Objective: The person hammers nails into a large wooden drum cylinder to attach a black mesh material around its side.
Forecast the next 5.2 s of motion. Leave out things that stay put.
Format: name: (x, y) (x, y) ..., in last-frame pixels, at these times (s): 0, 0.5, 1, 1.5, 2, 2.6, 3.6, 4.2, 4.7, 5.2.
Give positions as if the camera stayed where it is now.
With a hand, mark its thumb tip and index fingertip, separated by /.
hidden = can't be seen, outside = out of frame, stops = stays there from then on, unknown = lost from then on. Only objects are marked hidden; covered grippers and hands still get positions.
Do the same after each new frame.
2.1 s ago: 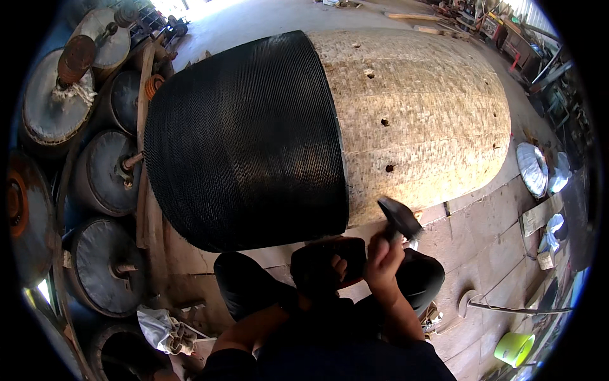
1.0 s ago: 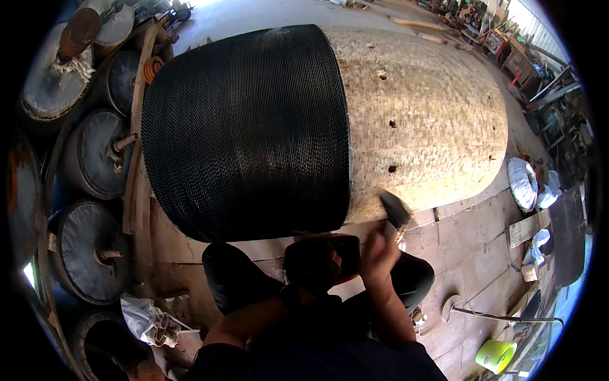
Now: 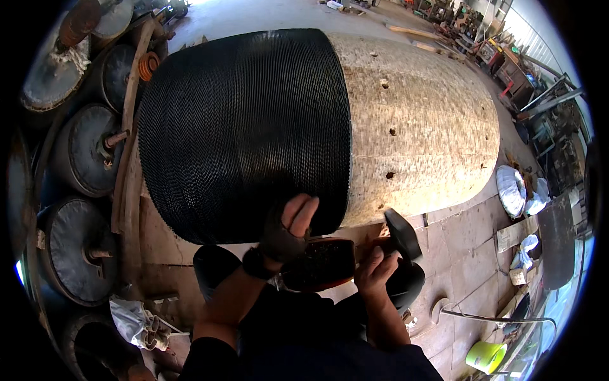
hammer: (401, 236) (366, 207) (373, 218) (370, 234) (361, 233) (359, 227) (362, 226) (369, 224) (381, 233) (366, 230)
large wooden drum half covered in black mesh: (322, 133) (321, 135) (325, 146) (325, 153) stops
left hand: (303, 213)/(316, 200) (292, 172)/(300, 162) (282, 162)/(296, 150) (329, 203)/(339, 189) (337, 223)/(349, 203) (346, 224)/(346, 195) (333, 277)/(330, 273) (337, 273)/(333, 268) (316, 219)/(326, 212) (310, 200)/(324, 192)
right hand: (369, 239)/(371, 237) (364, 231)/(366, 232) (363, 245)/(372, 239) (363, 258)/(369, 255) (360, 259)/(363, 254) (360, 255)/(364, 252) (366, 252)/(364, 254) (371, 243)/(359, 256) (365, 252)/(366, 253) (360, 253)/(364, 254)

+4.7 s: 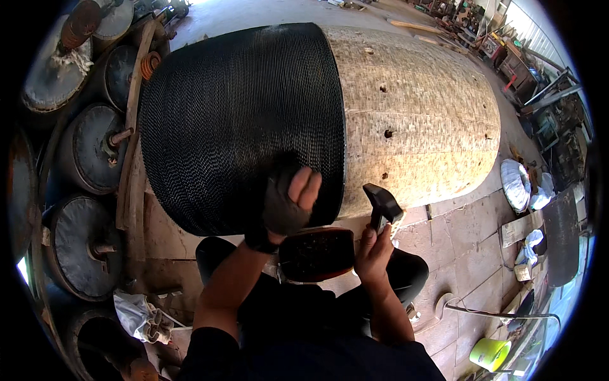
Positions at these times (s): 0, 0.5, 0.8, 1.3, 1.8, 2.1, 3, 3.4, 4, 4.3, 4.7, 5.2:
hammer: (382, 207) (366, 205) (365, 202) (386, 220) (365, 212) (365, 222) (363, 223) (359, 219) (368, 226) (404, 263) (412, 274) (362, 217)
large wooden drum half covered in black mesh: (322, 128) (320, 130) (319, 128) (321, 127) (321, 142) (324, 149) stops
left hand: (309, 187)/(319, 176) (302, 165)/(315, 153) (300, 160)/(313, 145) (300, 155)/(313, 140) (294, 146)/(304, 129) (328, 197)/(340, 180) (341, 212)/(346, 187) (344, 214)/(346, 188) (334, 281)/(336, 271) (337, 277)/(336, 269) (341, 273)/(337, 270) (339, 276)/(341, 272)
right hand: (365, 227)/(367, 229) (360, 230)/(364, 231) (365, 229)/(366, 228) (365, 234)/(367, 235) (361, 233)/(367, 230) (359, 245)/(364, 248) (357, 247)/(363, 243) (358, 247)/(364, 245) (365, 249)/(368, 245) (371, 257)/(370, 253) (373, 257)/(370, 253) (360, 244)/(362, 246)

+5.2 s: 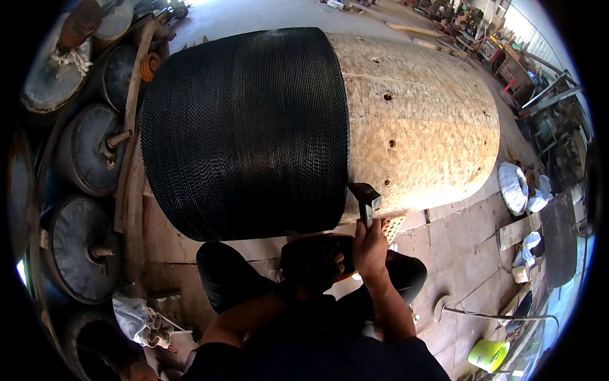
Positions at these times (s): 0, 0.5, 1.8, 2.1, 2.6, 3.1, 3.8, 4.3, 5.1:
hammer: (365, 201) (377, 215) (363, 232) (369, 232) (365, 221) (365, 216) (397, 246) (366, 217) (366, 216)
large wooden drum half covered in black mesh: (324, 131) (324, 131) (327, 148) stops
left hand: (339, 269)/(341, 265) (340, 262)/(345, 249) (299, 165)/(311, 147) (343, 214)/(355, 203) (340, 212)/(351, 189) (350, 211)/(355, 186) (336, 276)/(338, 263) (336, 281)/(337, 273) (345, 279)/(341, 277)
right hand: (363, 230)/(366, 233) (369, 238)/(370, 239) (366, 249)/(374, 245) (363, 255)/(371, 251) (362, 249)/(369, 243) (363, 245)/(369, 242) (378, 260)/(375, 256) (361, 241)/(366, 243) (363, 240)/(366, 242)

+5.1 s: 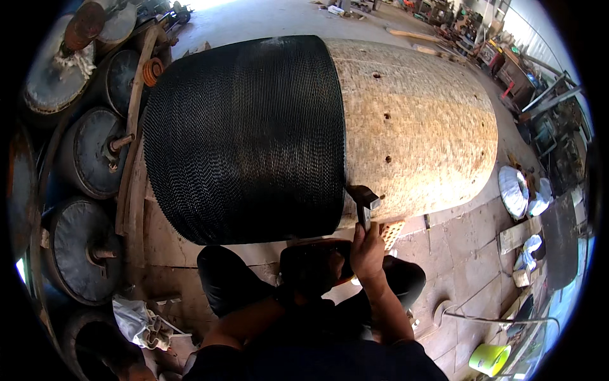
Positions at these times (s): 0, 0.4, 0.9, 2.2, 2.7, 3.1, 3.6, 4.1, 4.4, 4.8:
hammer: (364, 202) (368, 204) (388, 213) (361, 217) (358, 222) (362, 218) (364, 214) (361, 216) (362, 214) (368, 217)
large wooden drum half covered in black mesh: (323, 138) (323, 138) (324, 134) (328, 151) stops
left hand: (342, 272)/(337, 269) (303, 194)/(306, 185) (300, 175)/(312, 163) (289, 154)/(301, 136) (334, 209)/(341, 192) (342, 207)/(345, 183) (345, 206)/(346, 180) (341, 240)/(333, 218) (328, 277)/(329, 266) (325, 280)/(327, 269)
right hand: (361, 227)/(364, 230) (362, 228)/(365, 230) (374, 236)/(371, 235) (359, 240)/(363, 242) (356, 249)/(361, 247) (356, 245)/(363, 240) (359, 243)/(366, 241) (355, 241)/(361, 238) (357, 241)/(362, 241) (359, 241)/(363, 243)

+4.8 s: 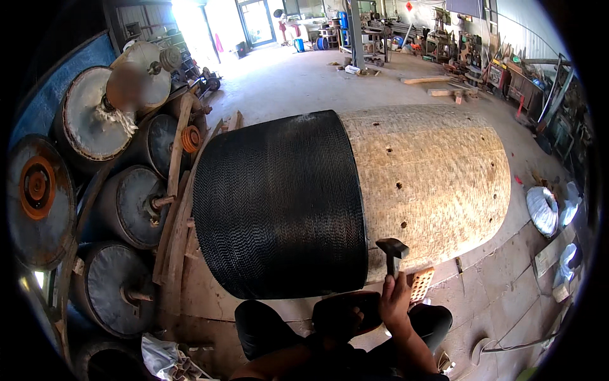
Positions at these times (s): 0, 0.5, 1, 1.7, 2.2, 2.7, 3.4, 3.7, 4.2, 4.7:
hammer: (393, 254) (398, 262) (405, 251) (407, 242) (408, 246) (402, 245) (401, 247) (403, 253) stops
left hand: (357, 324)/(359, 315) (365, 318)/(361, 315) (366, 313)/(357, 315) (355, 341)/(357, 332) (346, 345)/(355, 335) (341, 358)/(347, 351) (328, 346)/(336, 337) (235, 305)/(233, 304) (247, 309)/(243, 306) (253, 313)/(245, 306)
right hand: (387, 278)/(391, 280) (389, 280)/(393, 279) (397, 275)/(396, 280) (401, 263)/(405, 271) (403, 271)/(405, 278) (400, 268)/(403, 276) (400, 270)/(402, 278) (400, 276)/(403, 283) (397, 278)/(401, 283) (397, 281)/(400, 286)

